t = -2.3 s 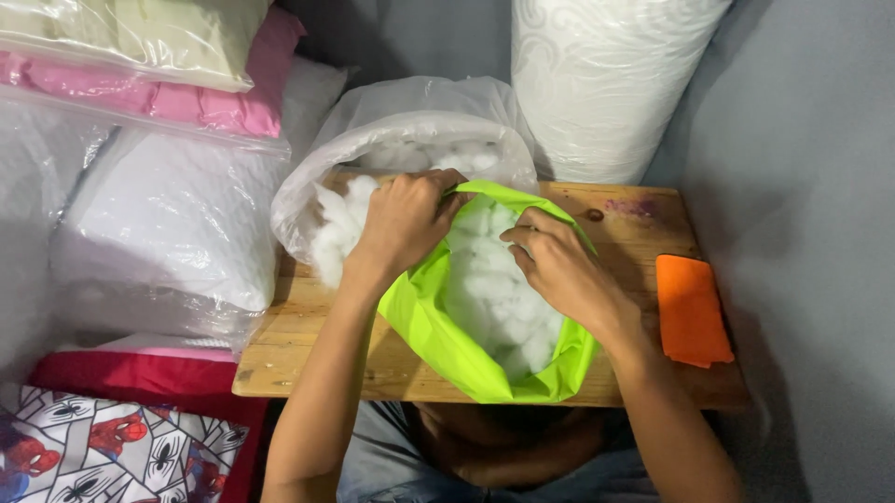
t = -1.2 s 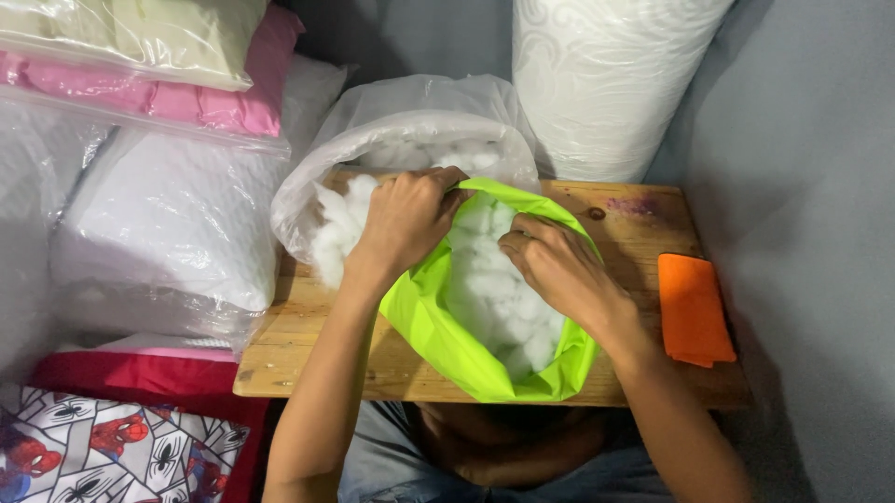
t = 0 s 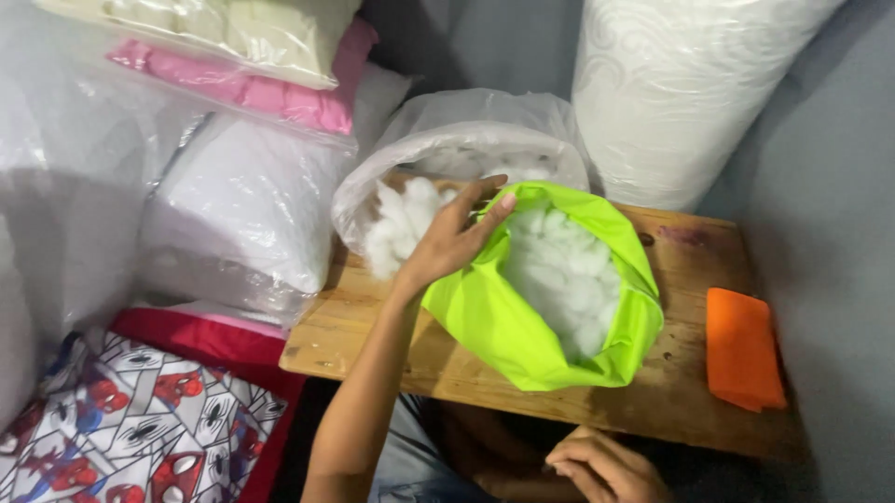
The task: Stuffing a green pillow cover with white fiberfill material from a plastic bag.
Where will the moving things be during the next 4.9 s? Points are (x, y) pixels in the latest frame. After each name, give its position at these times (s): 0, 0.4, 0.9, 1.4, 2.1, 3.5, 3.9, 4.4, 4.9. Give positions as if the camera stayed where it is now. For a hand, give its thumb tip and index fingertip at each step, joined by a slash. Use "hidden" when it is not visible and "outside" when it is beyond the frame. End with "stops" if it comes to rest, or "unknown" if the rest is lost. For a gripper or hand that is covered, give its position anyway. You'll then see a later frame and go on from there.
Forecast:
white fiberfill tuft: hidden hidden (392, 192) (423, 249) (604, 247) hidden hidden hidden hidden
left hand: (510, 200)/(505, 181) (445, 222)/(453, 214) (395, 184)/(391, 188) (396, 228)/(410, 225) (581, 226)/(575, 207) (429, 220)/(407, 185) (397, 181)/(395, 179) (419, 228)/(417, 217) (415, 229)/(410, 213)
right hand: (559, 464)/(552, 460) (515, 454)/(525, 463) (511, 445)/(497, 451) (492, 420)/(500, 402) (636, 271)/(646, 260) (697, 297)/(708, 297) (694, 313)/(706, 312) (651, 311)/(655, 308) (456, 186)/(427, 182)

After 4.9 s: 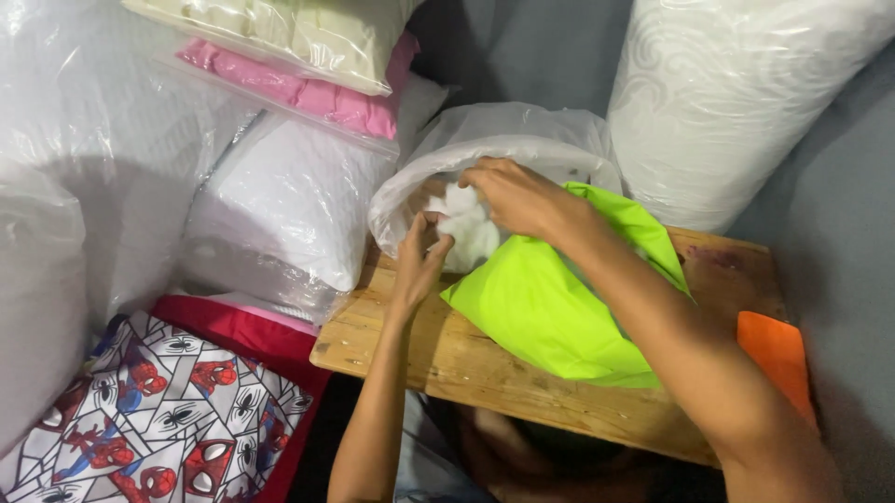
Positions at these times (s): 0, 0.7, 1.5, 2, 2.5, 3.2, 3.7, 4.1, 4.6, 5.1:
white fiberfill tuft: (461, 203) (470, 160) (615, 202) (643, 211) (747, 186) (654, 207) hidden hidden hidden hidden
white fiberfill tuft: hidden hidden hidden hidden hidden hidden hidden hidden (476, 204) (488, 185)
left hand: (451, 238)/(447, 222) (449, 248)/(447, 237) (608, 211)/(604, 185) (622, 220)/(628, 201) (601, 224)/(615, 203) (585, 238)/(587, 242) (466, 184)/(473, 175) (462, 239)/(459, 205) (470, 185)/(461, 171) (482, 157)/(481, 151)
right hand: (498, 199)/(469, 193) (474, 169)/(463, 156) (625, 208)/(627, 184) (666, 222)/(665, 199) (735, 188)/(761, 171) (659, 223)/(662, 196) (631, 231)/(611, 223) (632, 227)/(599, 212) (557, 199)/(547, 171) (488, 183)/(492, 166)

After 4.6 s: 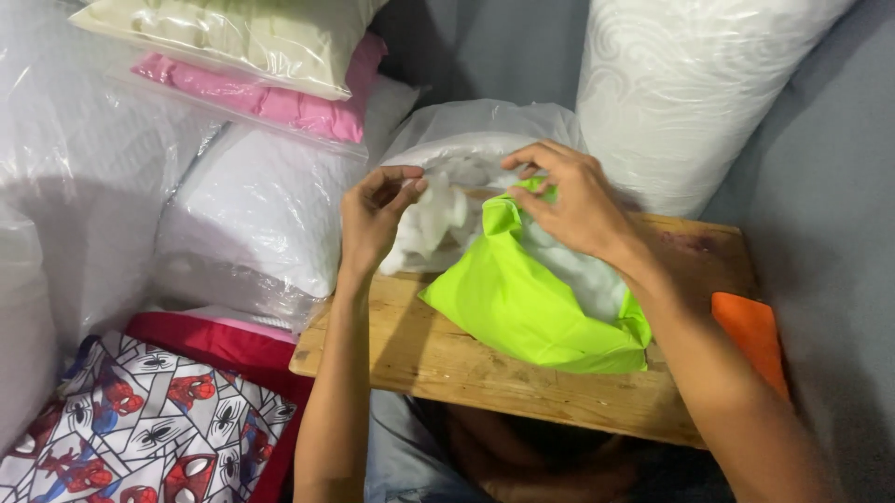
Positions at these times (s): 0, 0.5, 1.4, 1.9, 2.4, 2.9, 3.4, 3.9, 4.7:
white fiberfill tuft: (439, 203) (448, 184) (456, 195) (436, 197) (435, 181) (454, 168) (445, 147) (593, 157) hidden
left hand: (430, 184)/(421, 171) (436, 156)/(438, 150) (462, 207)/(454, 173) (439, 204)/(430, 171) (438, 184)/(425, 165) (462, 171)/(451, 150) (440, 144)/(423, 119) (558, 178)/(548, 153) (530, 230)/(539, 219)
right hand: (515, 193)/(502, 166) (449, 181)/(451, 165) (482, 206)/(476, 171) (520, 174)/(510, 150) (616, 189)/(598, 173) (468, 189)/(470, 179) (505, 175)/(480, 146) (593, 174)/(591, 145) (623, 245)/(597, 240)

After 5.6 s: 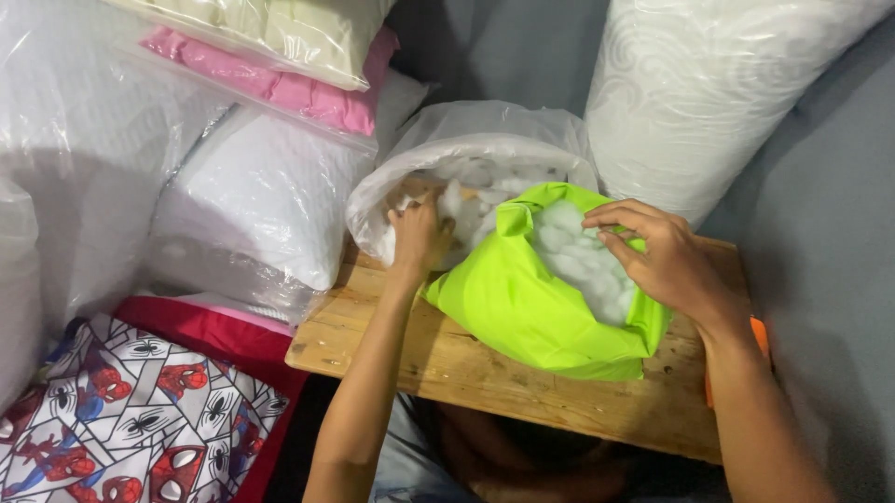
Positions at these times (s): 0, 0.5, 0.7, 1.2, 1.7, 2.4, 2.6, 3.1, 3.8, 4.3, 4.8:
white fiberfill tuft: (449, 203) (452, 187) (472, 197) (593, 204) hidden hidden hidden hidden hidden hidden hidden
white fiberfill tuft: hidden hidden hidden hidden (457, 228) (482, 186) (499, 171) (598, 191) hidden hidden hidden
white fiberfill tuft: hidden hidden hidden hidden hidden hidden hidden (450, 229) (468, 209) (545, 181) hidden
left hand: (451, 225)/(438, 198) (454, 214)/(456, 194) (471, 214)/(465, 212) (464, 250)/(442, 219) (450, 209)/(446, 213) (493, 234)/(470, 189) (477, 222)/(469, 211) (454, 214)/(446, 196) (475, 202)/(467, 194) (480, 187)/(464, 174) (437, 249)/(445, 244)
right hand: (599, 236)/(586, 226) (483, 209)/(453, 160) (480, 202)/(465, 191) (599, 213)/(610, 191) (608, 233)/(594, 233) (476, 194)/(479, 175) (494, 170)/(500, 152) (614, 193)/(621, 167) (591, 200)/(574, 201) (537, 196)/(536, 162) (612, 201)/(595, 209)

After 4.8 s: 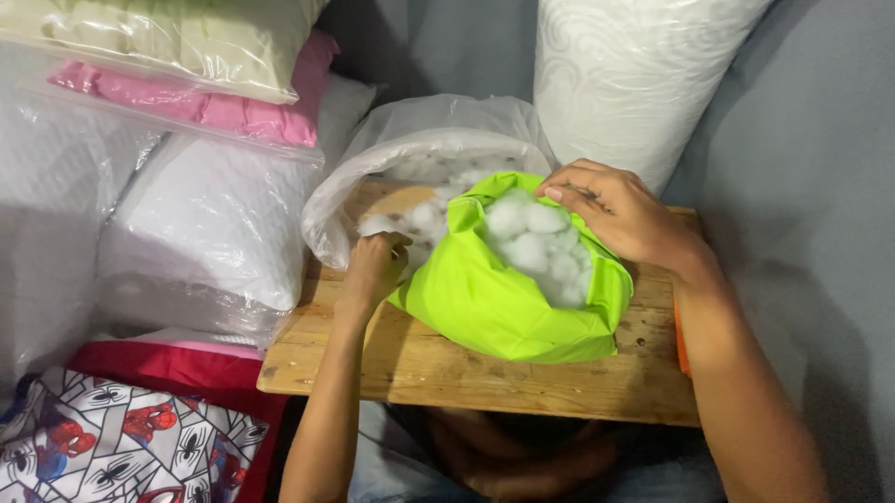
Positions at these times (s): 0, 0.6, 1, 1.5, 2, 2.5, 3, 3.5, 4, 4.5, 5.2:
white fiberfill tuft: hidden (391, 228) (417, 196) (461, 156) (544, 172) (561, 188) (550, 200) (637, 217) (627, 225) hidden hidden
left hand: (401, 254)/(409, 247) (375, 198)/(371, 189) (400, 189)/(381, 158) (430, 206)/(428, 205) (543, 216)/(517, 155) (545, 193)/(543, 182) (543, 193)/(544, 189) (540, 234)/(551, 212) (561, 313)/(536, 309) (534, 250)/(525, 221) (462, 152)/(490, 171)
right hand: (550, 188)/(537, 197) (472, 200)/(464, 178) (418, 207)/(416, 192) (479, 143)/(477, 136) (553, 175)/(555, 151) (554, 199)/(556, 176) (565, 209)/(563, 197) (641, 223)/(647, 209) (634, 230)/(639, 213) (604, 246)/(596, 236) (499, 264)/(508, 179)

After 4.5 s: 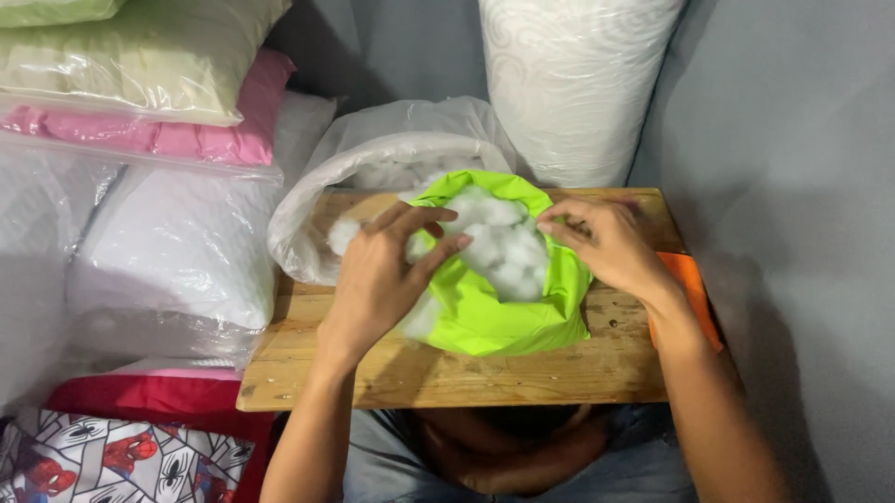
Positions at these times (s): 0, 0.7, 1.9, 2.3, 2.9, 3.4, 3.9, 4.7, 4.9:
left hand: (462, 241)/(454, 215) (379, 154)/(413, 169) (482, 237)/(471, 231) (540, 264)/(523, 255) (517, 226)/(503, 211) (550, 231)/(551, 230) (501, 194)/(497, 186) (495, 239)/(473, 206) (471, 194)/(474, 187)
right hand: (545, 231)/(538, 222) (433, 258)/(432, 175) (563, 213)/(576, 204) (587, 203)/(596, 194) (582, 179)/(585, 174) (569, 184)/(571, 178) (565, 186)/(564, 179) stops

